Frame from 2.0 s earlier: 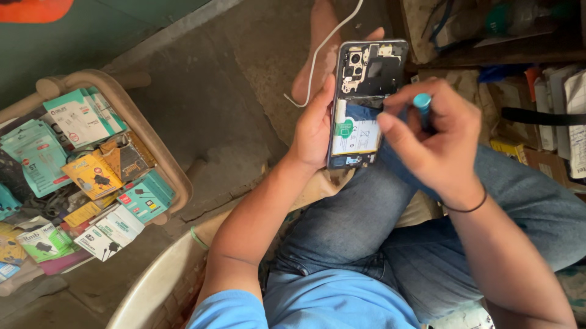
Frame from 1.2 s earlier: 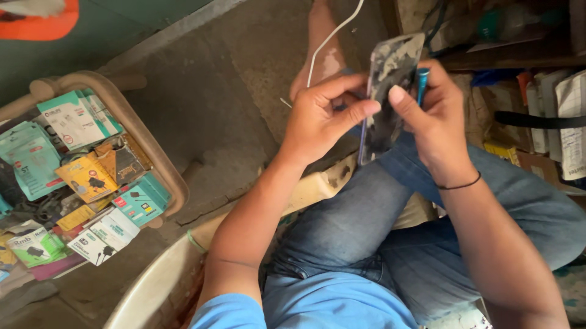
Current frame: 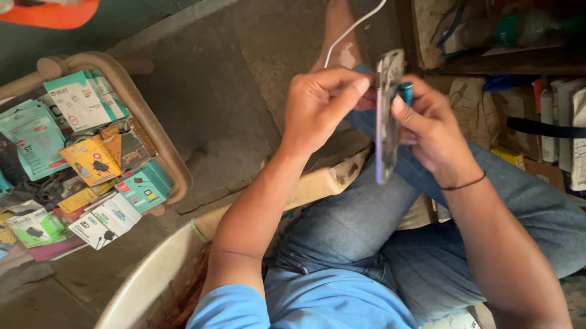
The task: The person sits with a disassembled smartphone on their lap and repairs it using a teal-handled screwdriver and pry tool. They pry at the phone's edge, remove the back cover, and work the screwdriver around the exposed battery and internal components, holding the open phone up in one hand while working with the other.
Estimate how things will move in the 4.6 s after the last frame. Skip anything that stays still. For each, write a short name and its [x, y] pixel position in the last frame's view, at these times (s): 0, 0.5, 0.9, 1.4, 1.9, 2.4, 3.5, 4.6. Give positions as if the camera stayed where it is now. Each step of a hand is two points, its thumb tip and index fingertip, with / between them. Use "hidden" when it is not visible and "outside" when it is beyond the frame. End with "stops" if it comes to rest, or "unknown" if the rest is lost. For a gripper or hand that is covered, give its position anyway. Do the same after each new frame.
smartphone with exposed back: [388, 116] [394, 126] [391, 112] [391, 112] [391, 116] [389, 117] [412, 111] [406, 113]
teal-handled screwdriver: [406, 95] [400, 98] [419, 101] [420, 106] [421, 109] [421, 107] [446, 105] [438, 110]
left hand: [363, 83]/[372, 82] [368, 92]/[378, 87] [370, 93]/[374, 89] [366, 94]/[370, 95] [366, 97]/[367, 97] [363, 103]/[365, 95] [382, 125]/[390, 95] [376, 107]/[380, 103]
right hand: [394, 102]/[385, 91] [401, 106]/[377, 92] [394, 105]/[395, 86] [391, 109]/[400, 90] [390, 112]/[399, 95] [389, 112]/[396, 96] [413, 105]/[423, 95] [404, 111]/[417, 98]

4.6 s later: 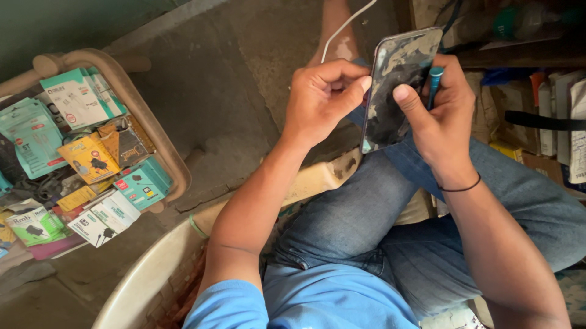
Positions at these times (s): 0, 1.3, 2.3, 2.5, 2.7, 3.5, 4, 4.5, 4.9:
smartphone with exposed back: [399, 89] [484, 77] [398, 123] [399, 124] [400, 122] [394, 123] [388, 125] [367, 126] [384, 141]
teal-handled screwdriver: [434, 85] [524, 101] [437, 156] [431, 160] [425, 170] [401, 169] [414, 148] [413, 124] [459, 124]
left hand: [367, 83]/[372, 78] [376, 103]/[378, 55] [393, 146]/[415, 83] [396, 154]/[414, 82] [389, 169]/[410, 83] [390, 161]/[408, 78] [386, 147]/[410, 90] [374, 133]/[392, 86] [389, 136]/[415, 99]
right hand: [397, 86]/[411, 73] [467, 82]/[488, 79] [417, 122]/[416, 118] [425, 131]/[415, 122] [428, 138]/[410, 129] [402, 150]/[390, 135] [401, 123]/[414, 113] [411, 111]/[417, 99] [438, 126]/[465, 107]

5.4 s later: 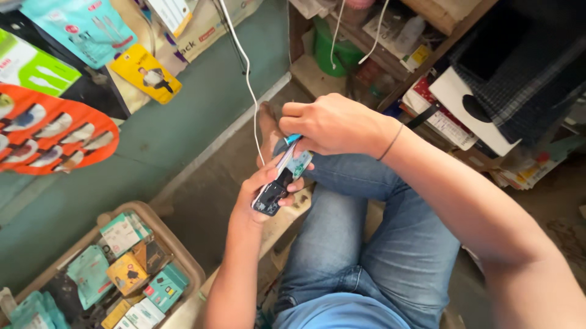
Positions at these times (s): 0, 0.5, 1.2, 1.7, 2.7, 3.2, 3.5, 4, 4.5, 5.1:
smartphone with exposed back: [284, 176] [290, 187] [287, 190] [284, 199] [284, 211] [283, 230] [278, 241] [277, 251] [277, 253] [278, 260]
teal-handled screwdriver: [292, 139] [306, 129] [329, 134] [330, 144] [324, 151] [332, 192] [335, 210] [338, 237] [331, 250] [347, 254]
left hand: [269, 169]/[300, 148] [265, 184]/[296, 158] [255, 194]/[294, 160] [253, 204]/[296, 167] [255, 223]/[302, 180] [250, 249]/[301, 196] [246, 265]/[291, 217] [246, 278]/[295, 224] [247, 282]/[293, 225] [248, 294]/[291, 239]
right hand: [298, 154]/[300, 131] [295, 162]/[302, 130] [310, 168]/[317, 145] [306, 176]/[305, 151] [307, 184]/[311, 166] [304, 210]/[313, 196] [303, 225]/[311, 208] [305, 237]/[309, 227] [329, 235]/[308, 226] [304, 251]/[312, 237]

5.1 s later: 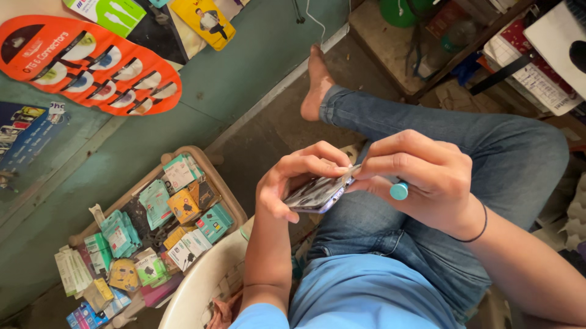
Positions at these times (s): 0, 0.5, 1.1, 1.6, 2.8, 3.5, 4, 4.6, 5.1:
smartphone with exposed back: [321, 192] [319, 197] [321, 204] [323, 198] [335, 134] [328, 133] stops
teal-handled screwdriver: [399, 191] [403, 202] [395, 226] [386, 220] [400, 150] [389, 178] [388, 183] [384, 185] [384, 186]
left hand: [288, 222]/[337, 176] [289, 227]/[336, 182] [289, 229]/[336, 189] [291, 226]/[339, 183] [313, 146]/[334, 97] [344, 146]/[309, 97] [342, 148]/[305, 101] [342, 157]/[302, 100] [343, 162]/[304, 102]
right hand: [350, 185]/[362, 168] [352, 195]/[366, 178] [368, 202]/[360, 187] [366, 195]/[359, 178] [355, 149]/[371, 137] [349, 180]/[347, 164] [349, 178]/[348, 169] [350, 176]/[351, 167] [349, 172]/[352, 170]

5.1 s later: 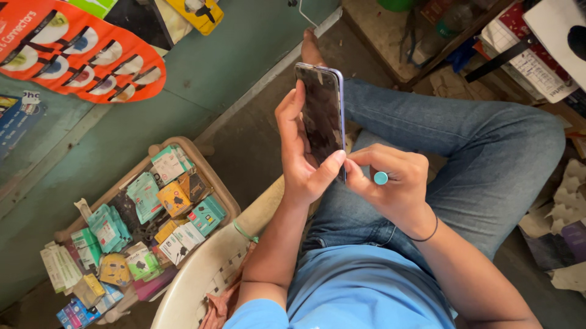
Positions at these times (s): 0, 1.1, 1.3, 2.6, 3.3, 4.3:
smartphone with exposed back: [322, 120] [352, 138] [362, 143] [355, 125] [369, 131] [360, 133]
teal-handled screwdriver: [382, 178] [390, 169] [393, 160] [380, 131] [380, 131] [370, 136]
left hand: [340, 154]/[299, 90] [343, 162]/[348, 96] [335, 135]/[357, 99] [337, 132]/[340, 121] [349, 140]/[350, 81] [333, 112]/[337, 90]
right hand: [346, 164]/[349, 162] [373, 142]/[359, 122] [382, 138]/[371, 128] [357, 138]/[356, 118] [346, 162]/[364, 111] [344, 165]/[374, 120]

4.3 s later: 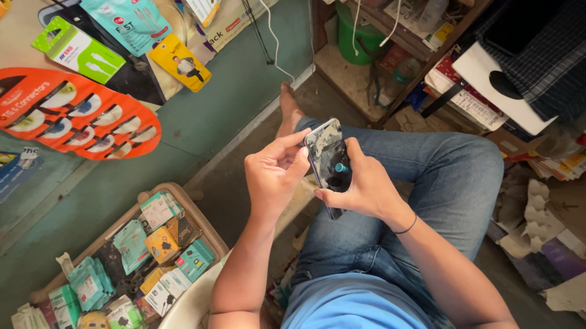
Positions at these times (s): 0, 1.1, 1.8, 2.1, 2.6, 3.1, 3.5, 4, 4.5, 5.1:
smartphone with exposed back: [331, 166] [339, 163] [343, 174] [343, 183] [342, 186] [341, 191] [339, 193] [344, 195] [347, 208] [352, 210]
teal-handled screwdriver: [341, 168] [353, 172] [360, 182] [363, 190] [363, 194] [365, 201] [363, 202] [362, 201] [355, 202] [361, 202]
left hand: [305, 150]/[306, 132] [302, 153]/[307, 152] [312, 166]/[312, 165] [312, 177]/[322, 171] [316, 176]/[318, 180] [318, 179]/[328, 171] [321, 173]/[320, 178] [316, 159]/[325, 168] [344, 199]/[335, 153] [344, 194]/[335, 152]
right hand: [321, 195]/[343, 155] [335, 197]/[357, 153] [347, 203]/[362, 160] [349, 209]/[361, 168] [351, 212]/[363, 172] [353, 220]/[367, 182] [352, 221]/[366, 185] [350, 232]/[360, 182] [354, 235]/[324, 188] [368, 228]/[328, 202]

